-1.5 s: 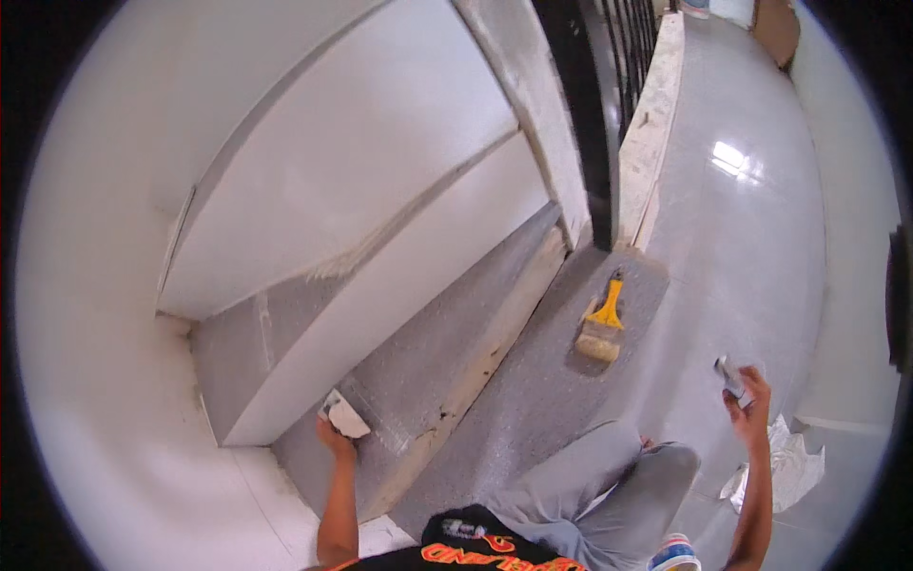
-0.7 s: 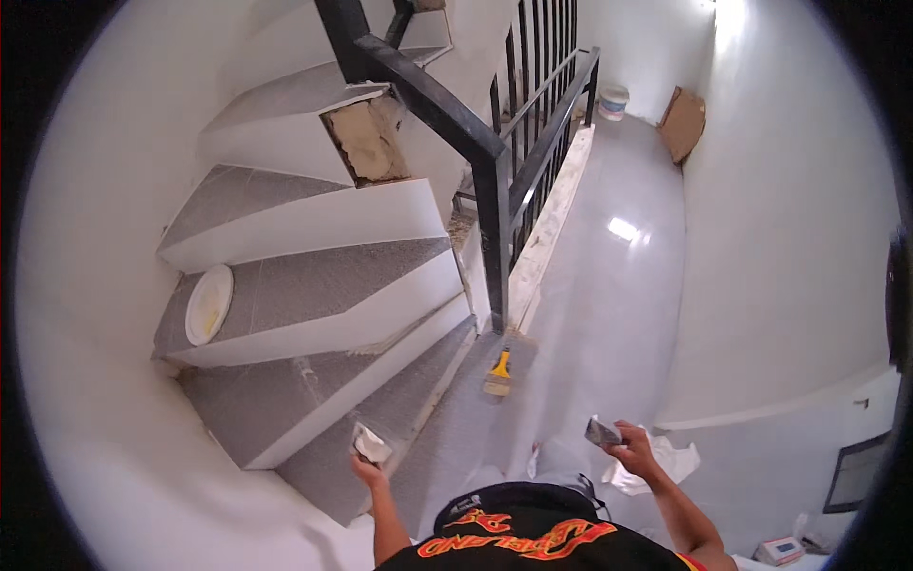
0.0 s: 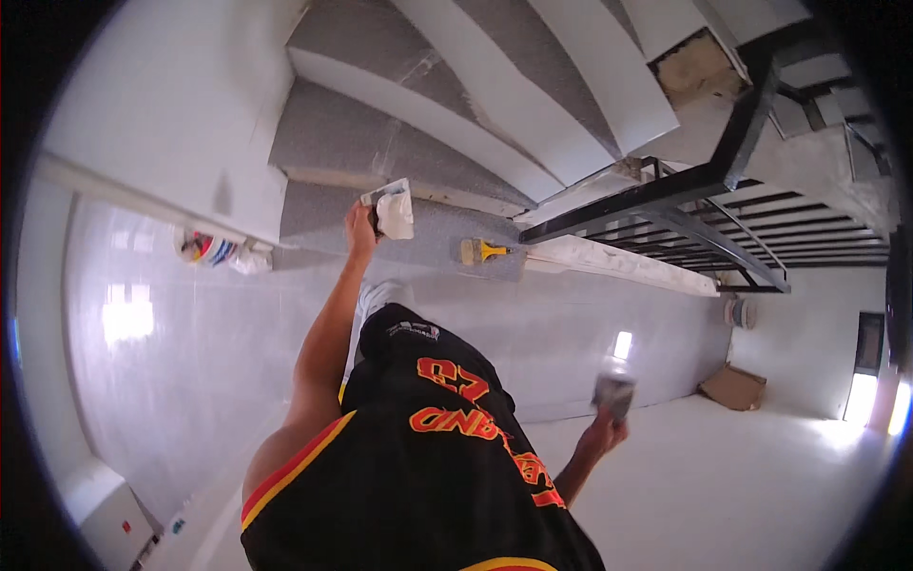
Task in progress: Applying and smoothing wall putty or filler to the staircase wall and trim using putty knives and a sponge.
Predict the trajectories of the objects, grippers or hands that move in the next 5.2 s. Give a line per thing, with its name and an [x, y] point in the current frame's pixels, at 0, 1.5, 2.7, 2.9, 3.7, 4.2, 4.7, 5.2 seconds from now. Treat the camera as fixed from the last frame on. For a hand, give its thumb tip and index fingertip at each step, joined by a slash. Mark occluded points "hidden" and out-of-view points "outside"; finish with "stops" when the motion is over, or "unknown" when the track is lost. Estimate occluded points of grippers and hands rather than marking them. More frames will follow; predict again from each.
wide metal putty scraper: [389, 210] [273, 244] [304, 254] [301, 247] [296, 166] [303, 221] stops
small metal putty scraper: [613, 395] [429, 91] [358, 113] [336, 126] [320, 102] [378, 49] [377, 50] [372, 33]
left hand: [366, 199]/[379, 203] [251, 259]/[257, 244] [288, 271]/[289, 261] [284, 265]/[284, 253] [281, 191]/[278, 188] [290, 233]/[287, 226] [289, 243]/[286, 238] [288, 242]/[284, 241]
right hand: [607, 401]/[614, 391] [436, 102]/[434, 89] [363, 116]/[358, 111] [343, 125]/[335, 120] [325, 81]/[313, 102] [383, 31]/[375, 46] [383, 34]/[379, 43] [372, 20]/[368, 32]

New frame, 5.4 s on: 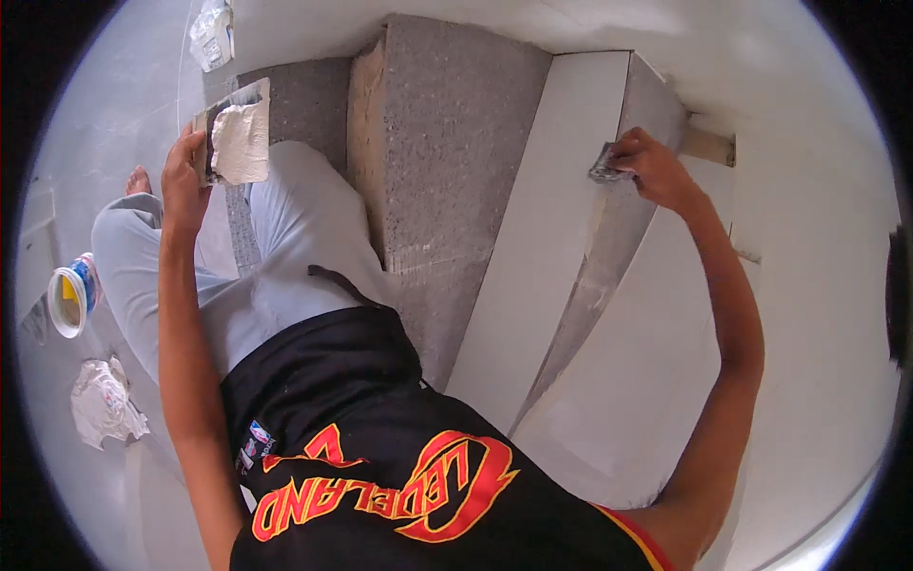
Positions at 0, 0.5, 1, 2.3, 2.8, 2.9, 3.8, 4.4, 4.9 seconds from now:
small metal putty scraper: [608, 164] [634, 166] [588, 154] [621, 158] [613, 150] [625, 149] [596, 121] [627, 107] [627, 104]
right hand: [641, 179]/[618, 167] [658, 164]/[633, 150] [605, 159]/[604, 152] [648, 171]/[628, 152] [648, 159]/[626, 146] [655, 152]/[633, 139] [619, 124]/[609, 116] [655, 117]/[633, 98] [650, 118]/[635, 103]

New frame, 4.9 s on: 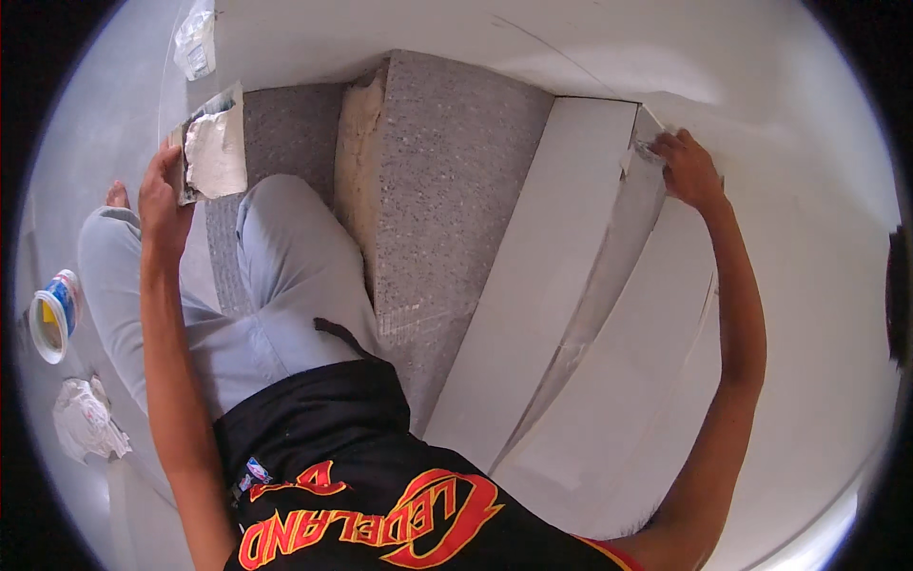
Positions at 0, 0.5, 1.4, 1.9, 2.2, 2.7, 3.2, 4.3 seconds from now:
small metal putty scraper: [649, 148] [626, 158] [653, 150] [650, 130] [637, 125] [646, 124] [636, 121] [658, 151]
right hand: [671, 166]/[657, 149] [645, 163]/[640, 159] [672, 164]/[662, 150] [672, 149]/[653, 131] [661, 142]/[645, 124] [662, 138]/[657, 125] [651, 125]/[648, 119] [678, 160]/[668, 146]

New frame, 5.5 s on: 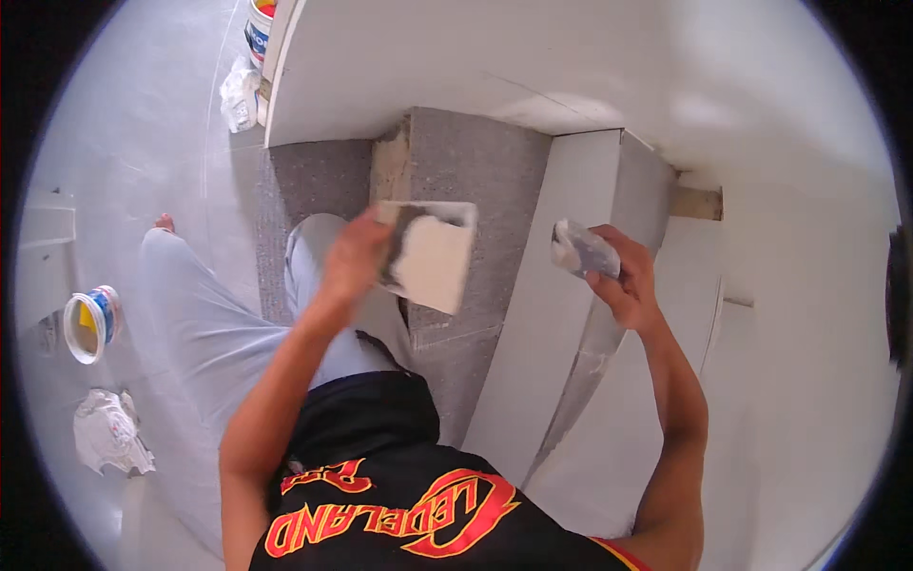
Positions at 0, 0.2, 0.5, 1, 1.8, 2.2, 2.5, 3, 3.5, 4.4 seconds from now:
wide metal putty scraper: [428, 254] [498, 263] [500, 272] [490, 261] [311, 230] [312, 231] [310, 231] [305, 233] [307, 230] [384, 214]
small metal putty scraper: [583, 250] [602, 257] [568, 271] [545, 289] [629, 149] [642, 152] [626, 157] [639, 153] [620, 151] [507, 196]
left hand: [362, 228]/[375, 220] [478, 252]/[475, 228] [465, 254]/[482, 245] [452, 239]/[459, 235] [278, 213]/[296, 198] [279, 212]/[297, 198] [276, 213]/[294, 199] [271, 217]/[287, 203] [274, 215]/[293, 198] [347, 206]/[366, 195]
right hand: [594, 272]/[585, 241] [598, 280]/[602, 253] [578, 286]/[572, 265] [585, 301]/[553, 286] [648, 160]/[637, 144] [658, 159]/[649, 148] [648, 163]/[634, 150] [656, 162]/[647, 151] [630, 154]/[626, 146] [525, 227]/[529, 192]

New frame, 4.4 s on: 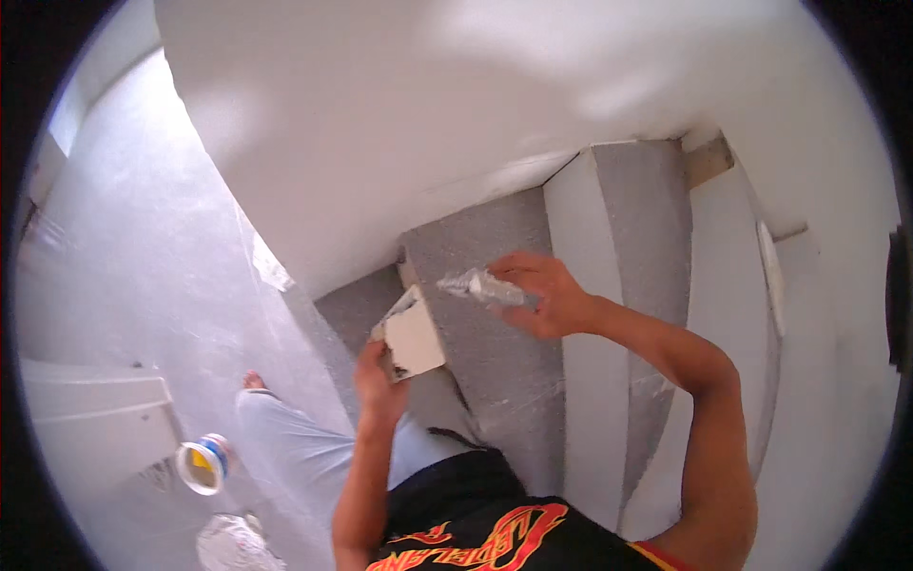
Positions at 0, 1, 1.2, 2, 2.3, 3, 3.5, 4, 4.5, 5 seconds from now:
wide metal putty scraper: [408, 335] [271, 408] [275, 422] [299, 410] [359, 354] [291, 370] [273, 362] [297, 380] [310, 390] [327, 389]
small metal putty scraper: [482, 288] [563, 182] [566, 164] [650, 143] [530, 206] [804, 196] [772, 312] [779, 332] hidden hidden
left hand: [378, 341]/[389, 326] [262, 407]/[261, 401] [268, 425]/[269, 421] [282, 406]/[286, 391] [330, 353]/[345, 342] [286, 381]/[283, 372] [269, 373]/[266, 361] [276, 389]/[280, 376] [284, 395]/[292, 373] [302, 393]/[308, 371]
right hand: [508, 305]/[492, 280] [556, 176]/[553, 187] [555, 158]/[555, 172] [646, 150]/[642, 148] [531, 225]/[540, 182] [801, 217]/[808, 204] [782, 313]/[780, 319] [767, 271]/[769, 280] [787, 256]/[790, 265] [797, 268]/[802, 274]

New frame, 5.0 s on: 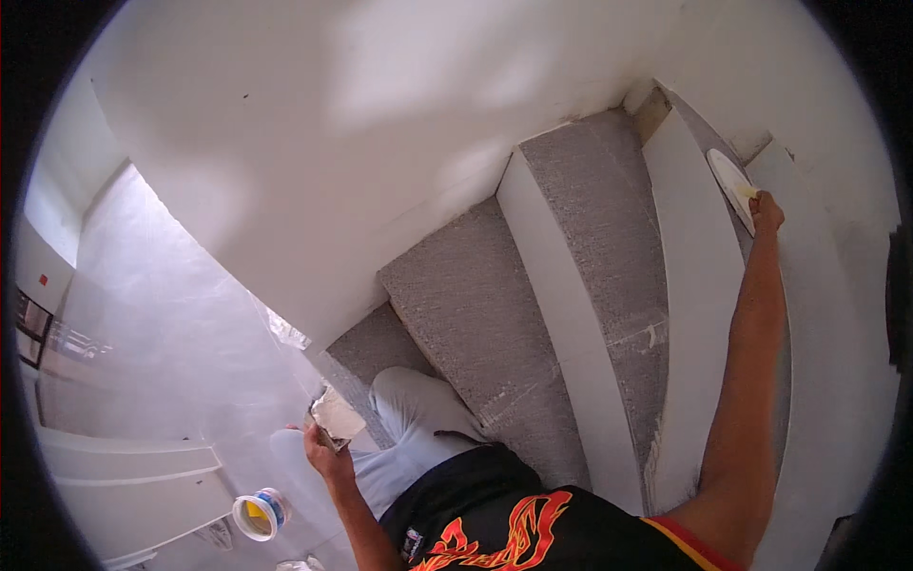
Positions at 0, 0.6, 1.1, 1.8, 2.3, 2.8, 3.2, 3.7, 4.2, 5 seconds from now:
wide metal putty scraper: [335, 417] [349, 376] [339, 390] [352, 329] [372, 328] [399, 348] [407, 335] [395, 329] [420, 322] [404, 328]
yellow plastic scraper: [749, 194] [552, 144] [503, 174] [431, 326] [416, 358] [438, 353] [467, 315] [420, 300] [396, 309] [397, 323]
left hand: [314, 423]/[317, 405] [331, 382]/[330, 364] [316, 395]/[320, 379] [331, 337]/[333, 322] [364, 362]/[356, 345] [375, 383]/[384, 363] [376, 338]/[392, 329] [366, 331]/[376, 316] [395, 330]/[404, 320] [398, 350]/[390, 331]
right hand: [750, 188]/[758, 191] [595, 145]/[595, 136] [535, 181]/[533, 178] [443, 334]/[436, 324] [420, 359]/[411, 357] [447, 355]/[435, 349] [459, 324]/[458, 302] [469, 304]/[462, 288] [450, 303]/[443, 281] [466, 311]/[442, 306]

